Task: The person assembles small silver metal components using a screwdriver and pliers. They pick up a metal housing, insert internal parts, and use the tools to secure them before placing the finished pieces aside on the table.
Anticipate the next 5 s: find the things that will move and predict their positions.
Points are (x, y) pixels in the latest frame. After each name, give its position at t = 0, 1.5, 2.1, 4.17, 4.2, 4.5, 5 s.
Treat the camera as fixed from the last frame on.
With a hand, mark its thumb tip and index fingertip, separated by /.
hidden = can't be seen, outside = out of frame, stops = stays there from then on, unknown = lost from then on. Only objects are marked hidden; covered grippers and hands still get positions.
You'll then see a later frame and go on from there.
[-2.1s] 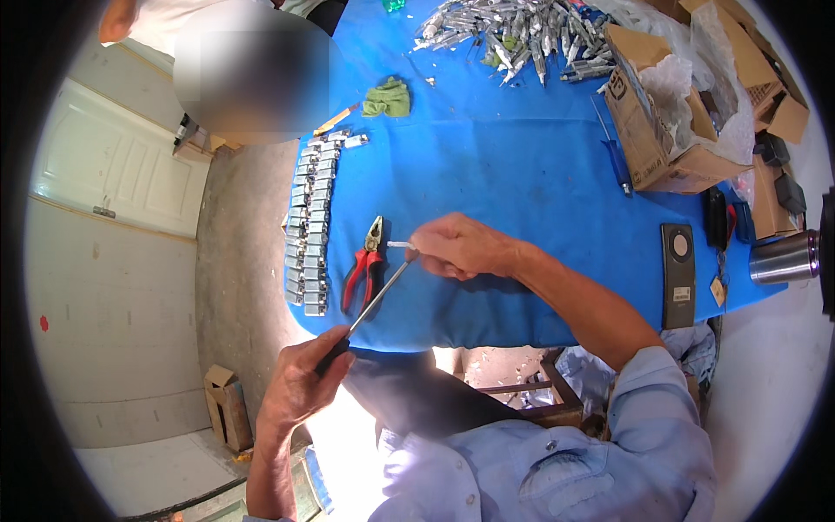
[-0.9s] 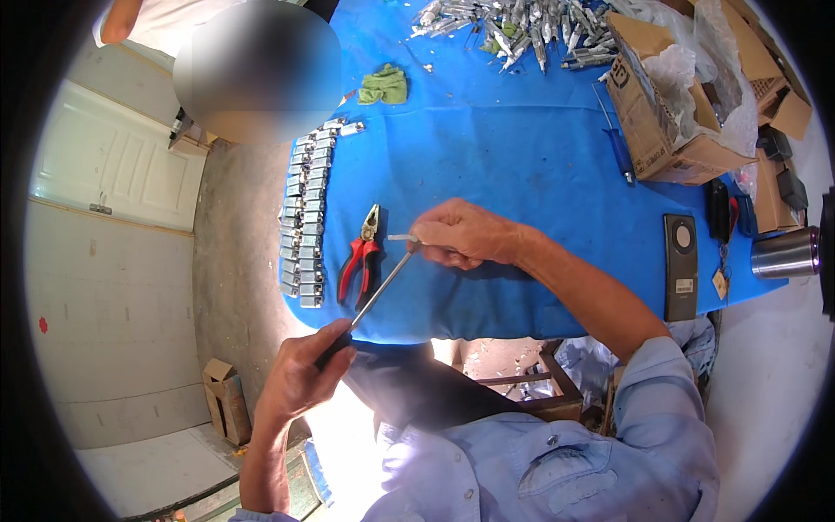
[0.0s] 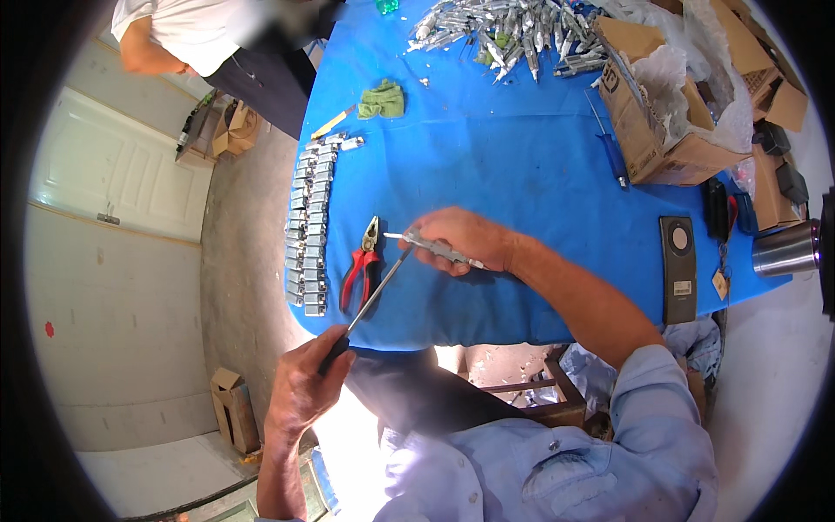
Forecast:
long screwdriver with black handle: (363, 311) (367, 301) (394, 290) (381, 316) (380, 315) (376, 319) (389, 314)
left hand: (348, 357)/(343, 331) (370, 348)/(360, 328) (394, 335)/(381, 316) (388, 372)/(366, 347) (388, 373)/(365, 347) (386, 378)/(364, 352) (392, 373)/(370, 347)
right hand: (422, 234)/(408, 251) (413, 228)/(420, 243) (422, 222)/(410, 235) (430, 222)/(410, 230) stops

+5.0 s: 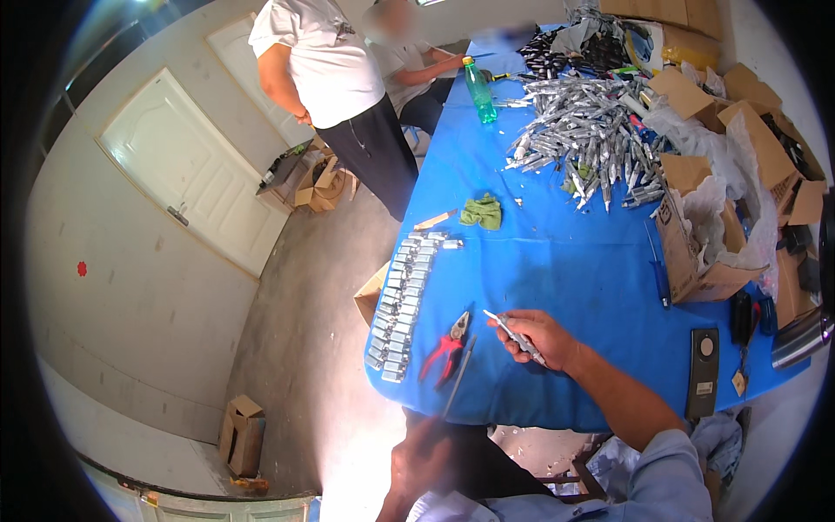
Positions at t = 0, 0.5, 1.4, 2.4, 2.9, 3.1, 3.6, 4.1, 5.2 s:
long screwdriver with black handle: (453, 394) (460, 400) (468, 397) (470, 396) (470, 396) (470, 396) (471, 397) (472, 398) (467, 408)
left hand: (444, 443)/(428, 418) (454, 444)/(442, 417) (461, 444)/(448, 419) (463, 442)/(451, 420) (461, 440)/(446, 415) (461, 440)/(446, 415) (463, 441)/(449, 416) (465, 441)/(451, 417) (453, 451)/(443, 426)

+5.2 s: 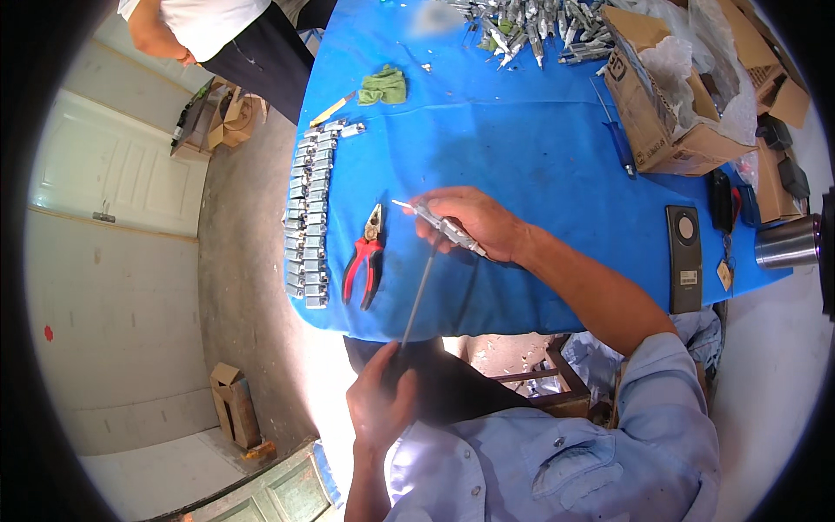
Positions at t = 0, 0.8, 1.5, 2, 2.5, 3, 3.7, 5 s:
long screwdriver with black handle: (411, 320) (401, 315) (388, 314) (382, 308) (385, 310) (382, 304) (377, 305) (395, 300)
silver metal housing with rod: (445, 227) (445, 232) (434, 238) (434, 241) (434, 241) (441, 242) (439, 239) (452, 239)
left hand: (407, 375)/(389, 346) (397, 366)/(381, 337) (375, 369)/(369, 331) (364, 363)/(364, 327) (372, 362)/(369, 326) (363, 355)/(363, 321) (367, 356)/(361, 322) (383, 345)/(382, 316)
right hand: (431, 203)/(406, 213) (427, 210)/(408, 226) (417, 224)/(408, 239) (416, 227)/(414, 247) (418, 229)/(419, 250) (415, 222)/(412, 247) (414, 220)/(407, 243) (424, 218)/(419, 237)

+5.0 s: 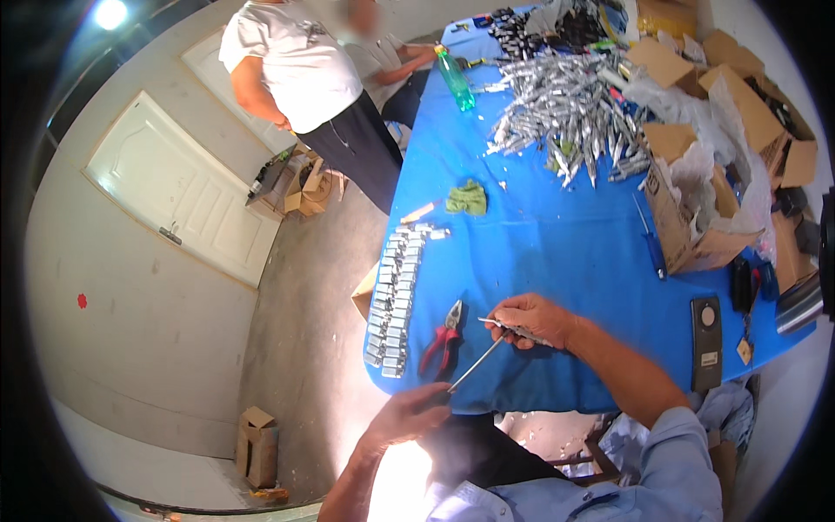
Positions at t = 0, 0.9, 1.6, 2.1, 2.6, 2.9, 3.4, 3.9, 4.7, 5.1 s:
long screwdriver with black handle: (465, 376) (492, 427) (480, 450) (476, 439) (492, 426) (490, 429) (472, 452) (488, 461) (484, 455) (491, 453)
silver metal housing with rod: (518, 331) (545, 386) (517, 417) (487, 417) (481, 421) (479, 427) (529, 391) (534, 382) (529, 397) (531, 392)
left hand: (448, 410)/(450, 388) (476, 459)/(475, 435) (466, 480)/(465, 459) (467, 460)/(470, 441) (488, 452)/(489, 431) (485, 453)/(486, 434) (456, 481)/(460, 464) (472, 492)/(476, 472) (473, 482)/(475, 464) (481, 479)/(486, 463)
right hand: (498, 313)/(491, 327) (531, 366)/(516, 365) (517, 403)/(495, 407) (497, 405)/(467, 414) (499, 412)/(458, 418) (494, 419)/(461, 421) (541, 377)/(520, 367) (550, 381)/(536, 366) (541, 397)/(539, 383) (536, 398)/(540, 384)

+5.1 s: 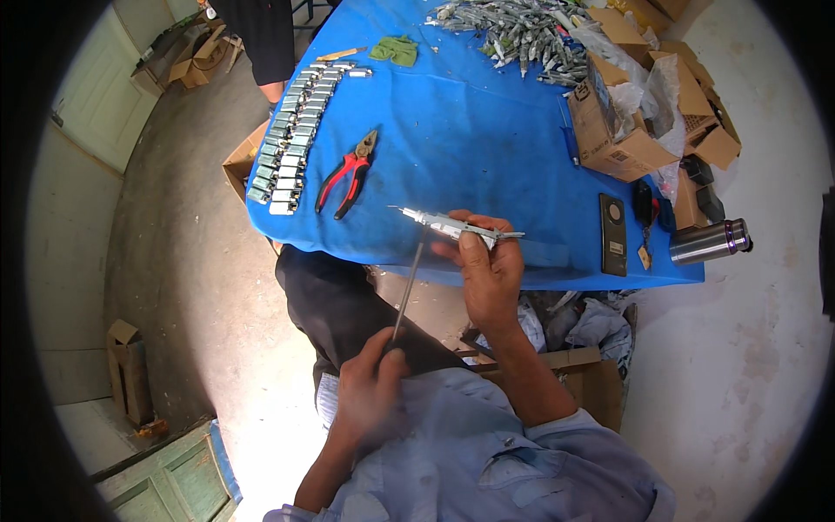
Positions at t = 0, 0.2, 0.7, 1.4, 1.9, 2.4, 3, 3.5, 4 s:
long screwdriver with black handle: (401, 316) (400, 316) (398, 314) (407, 304) (410, 302) (378, 295) (358, 255) (353, 237) (408, 229)
silver metal housing with rod: (458, 228) (457, 229) (458, 229) (454, 224) (452, 220) (447, 237) (441, 228) (441, 212) (453, 163)
left hand: (394, 350)/(394, 331) (387, 352)/(400, 341) (394, 351)/(390, 328) (403, 347)/(393, 320) (407, 340)/(402, 318) (362, 322)/(372, 321) (334, 293)/(336, 266) (332, 255)/(334, 239) (396, 269)/(391, 248)
right hand: (465, 234)/(468, 220) (465, 236)/(468, 222) (463, 234)/(467, 220) (458, 232)/(462, 218) (457, 226)/(459, 214) (448, 243)/(453, 227) (446, 239)/(445, 218) (453, 218)/(443, 202) (458, 159)/(458, 151)

